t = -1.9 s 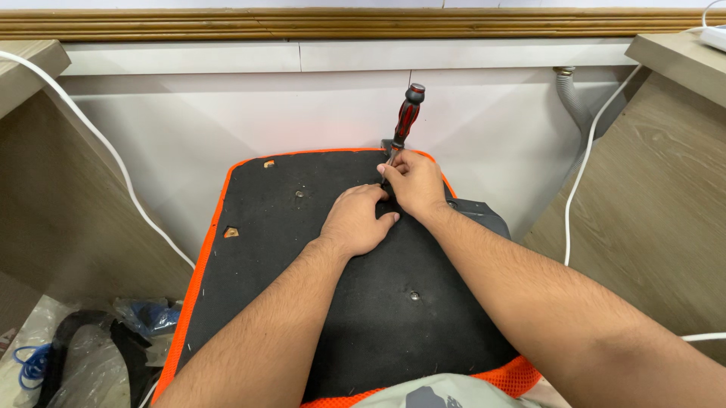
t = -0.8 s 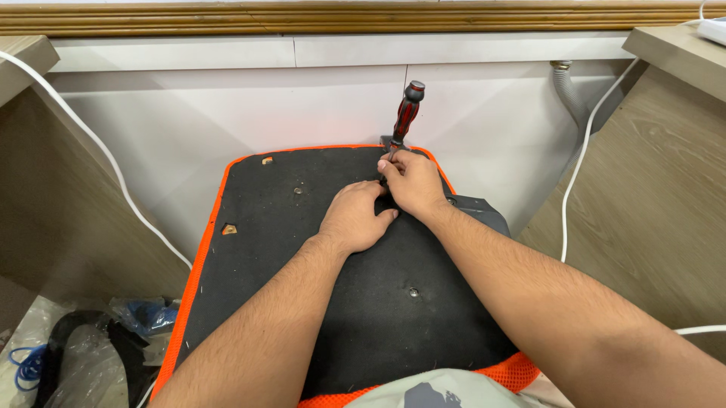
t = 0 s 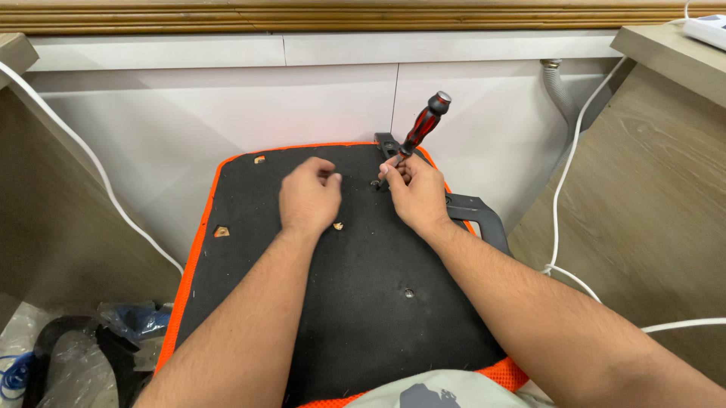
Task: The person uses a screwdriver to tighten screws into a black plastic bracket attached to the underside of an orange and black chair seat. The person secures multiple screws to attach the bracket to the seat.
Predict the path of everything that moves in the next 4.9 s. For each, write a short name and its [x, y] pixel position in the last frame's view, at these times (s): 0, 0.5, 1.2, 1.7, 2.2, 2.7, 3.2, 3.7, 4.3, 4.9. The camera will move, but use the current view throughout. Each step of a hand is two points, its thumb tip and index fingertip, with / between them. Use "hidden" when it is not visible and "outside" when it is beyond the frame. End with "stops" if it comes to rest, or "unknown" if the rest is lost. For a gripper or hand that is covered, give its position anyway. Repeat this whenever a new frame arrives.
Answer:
red and black screwdriver: [416, 135] [417, 137] [414, 138] [418, 140] [426, 159] [429, 159] [441, 160] stops
small dark metal screw: [378, 186] [382, 191] [381, 193] [381, 188] [381, 194] [379, 194] [377, 196] [377, 195] [372, 194] [347, 191]
left hand: [337, 176]/[332, 168] [292, 194]/[292, 190] [299, 190]/[289, 190] [351, 185]/[348, 176] [388, 202]/[379, 202] [383, 199]/[378, 194] [382, 203]/[376, 190] [380, 203]/[378, 192] [369, 198]/[373, 190] [348, 198]/[346, 187]
right hand: [385, 168]/[388, 171] [387, 171]/[389, 175] [386, 173]/[388, 176] [387, 172]/[389, 172] [393, 166]/[398, 148] [410, 156]/[402, 148] [420, 156]/[410, 155] [414, 157]/[408, 155] stops

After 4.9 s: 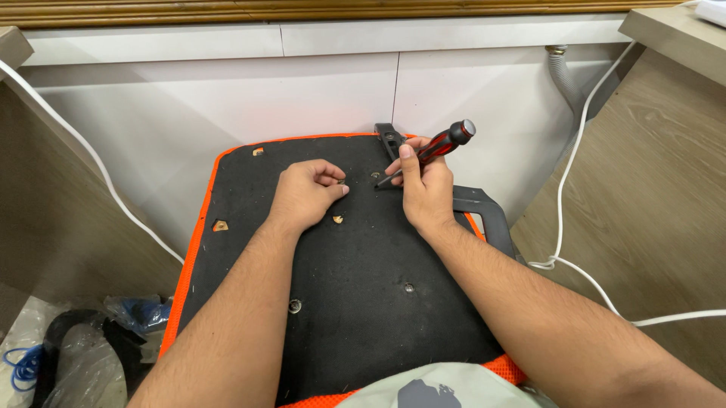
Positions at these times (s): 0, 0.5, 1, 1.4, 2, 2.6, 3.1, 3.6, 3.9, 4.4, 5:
red and black screwdriver: [433, 150] [441, 150] [484, 119] [487, 120] [471, 116] [470, 119] [478, 121] stops
small dark metal screw: [343, 184] [359, 188] [379, 185] [413, 207] stops
left hand: [344, 191]/[341, 180] [362, 192]/[360, 184] [384, 190]/[379, 182] [421, 214]/[415, 206] stops
right hand: [405, 147]/[403, 148] [414, 141]/[421, 141] [466, 108]/[464, 122] [467, 112]/[468, 126] [460, 92]/[469, 87] [466, 75]/[485, 75] [489, 70]/[492, 82] [525, 70]/[487, 84] [525, 62]/[483, 87] [530, 63]/[487, 87] [520, 62]/[491, 88]

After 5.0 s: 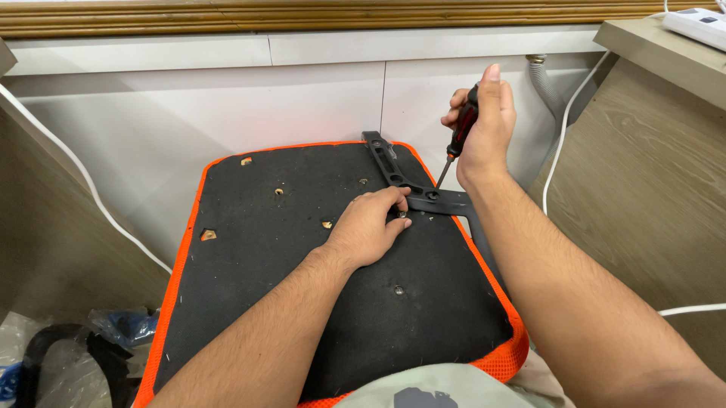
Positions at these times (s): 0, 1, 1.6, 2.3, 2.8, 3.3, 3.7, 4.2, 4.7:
red and black screwdriver: [462, 129] [461, 131] [456, 130] [459, 131] [459, 130] [457, 130] [461, 128] [440, 148] [377, 163]
left hand: [408, 222]/[401, 216] [408, 222]/[401, 216] [406, 222]/[400, 215] [408, 222]/[401, 216] [407, 222]/[400, 216] [408, 221]/[401, 216] [402, 211]/[396, 201] [370, 200]/[371, 193] [337, 207]/[347, 188]
right hand: [501, 73]/[474, 97] [488, 66]/[474, 93] [478, 66]/[461, 92] [494, 63]/[470, 94] [501, 72]/[467, 94] [509, 70]/[457, 98] [507, 73]/[469, 91] [472, 100]/[445, 126] [370, 179]/[378, 153]

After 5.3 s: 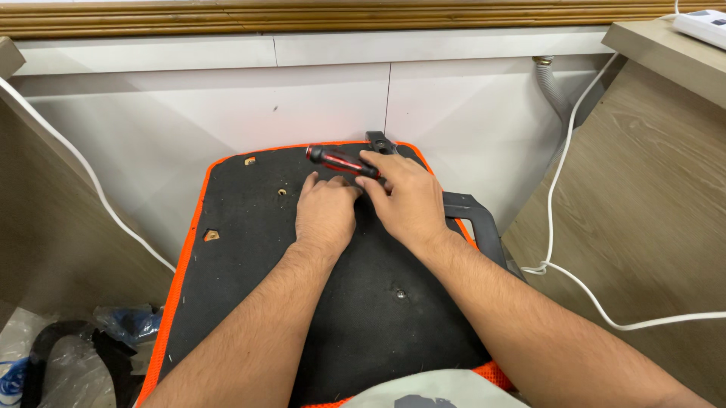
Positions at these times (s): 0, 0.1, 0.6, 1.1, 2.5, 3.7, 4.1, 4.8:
red and black screwdriver: [357, 169] [365, 155] [354, 182] [361, 182] [364, 181] [375, 182] [393, 172] [399, 167]
orange and black chair seat with bracket: [335, 262] [335, 262] [335, 262] [335, 262] [335, 262] [335, 262] [355, 255] [367, 254]
left hand: [344, 203]/[355, 197] [344, 199]/[357, 190] [349, 192]/[346, 189] [349, 189]/[344, 183] [344, 188]/[339, 184] [308, 169]/[307, 162] [239, 179]/[232, 166] [221, 167]/[227, 155]
right hand: [361, 181]/[364, 154] [367, 172]/[375, 151] [360, 190]/[358, 200] [361, 192]/[365, 203] [364, 197]/[365, 202] [377, 194]/[377, 206] [398, 180]/[392, 192] [401, 155]/[381, 167]

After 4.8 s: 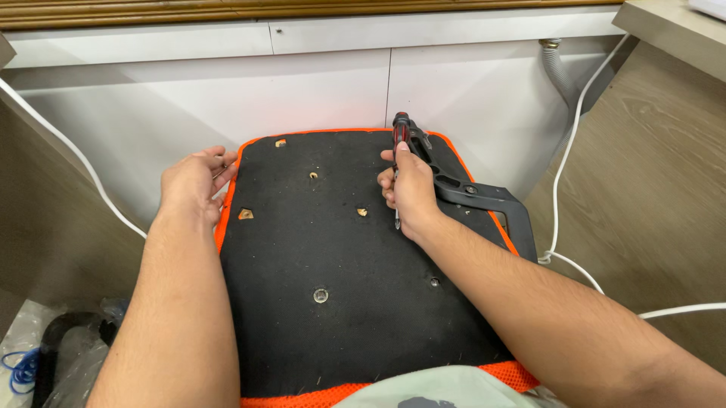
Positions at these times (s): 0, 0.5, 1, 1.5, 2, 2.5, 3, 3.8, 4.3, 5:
red and black screwdriver: [400, 159] [398, 162] [415, 162] [418, 159] [433, 140] [376, 158] [399, 160] [372, 142] [343, 150] [330, 134]
orange and black chair seat with bracket: [368, 249] [369, 252] [373, 253] [375, 254] [373, 253] [385, 252] [403, 252] stops
small dark metal screw: hidden hidden hidden [264, 183] [259, 179] [274, 187] [284, 182] [291, 198] stops
left hand: [218, 162]/[225, 150] [266, 188]/[260, 181] [274, 178]/[268, 174] [268, 189]/[261, 183] [266, 182]/[258, 179] [275, 191]/[276, 178] [286, 187]/[284, 178] [286, 206]/[279, 172] [283, 205]/[285, 179] [282, 205]/[289, 185]
right hand: [403, 146]/[383, 158] [401, 148]/[381, 161] [416, 150]/[399, 164] [418, 150]/[403, 163] [432, 138]/[417, 149] [360, 150]/[355, 151] [385, 156]/[378, 157] [361, 140]/[352, 139] [331, 147]/[324, 148] [309, 138]/[318, 140]

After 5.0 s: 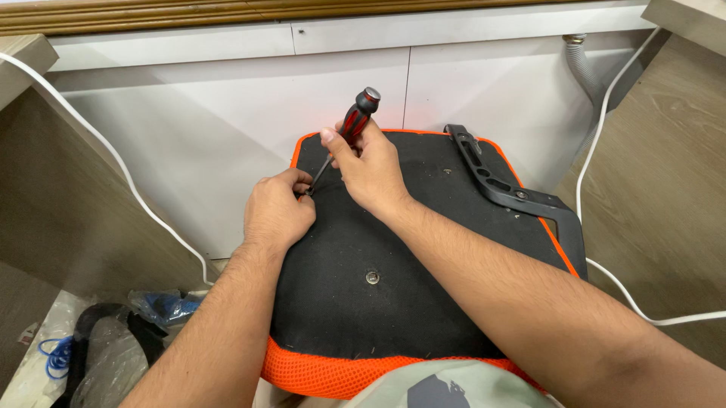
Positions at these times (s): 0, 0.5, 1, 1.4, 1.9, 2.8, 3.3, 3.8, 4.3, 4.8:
red and black screwdriver: [347, 133] [356, 141] [358, 142] [363, 141] [366, 146] [365, 150] [364, 148] [365, 152] [356, 152] [353, 149]
left hand: [300, 201]/[307, 183] [301, 202]/[308, 184] [302, 201]/[306, 170] [311, 203]/[310, 182] [309, 201]/[308, 179] [308, 200]/[306, 173] [308, 200]/[309, 172] [308, 200]/[299, 166] stops
right hand: [327, 136]/[335, 138] [340, 139]/[357, 116] [347, 145]/[397, 85] [361, 136]/[397, 87] [357, 139]/[387, 111] [363, 142]/[380, 106] [368, 141]/[379, 94] [364, 143]/[375, 103] [350, 137]/[363, 103] [356, 138]/[358, 98]

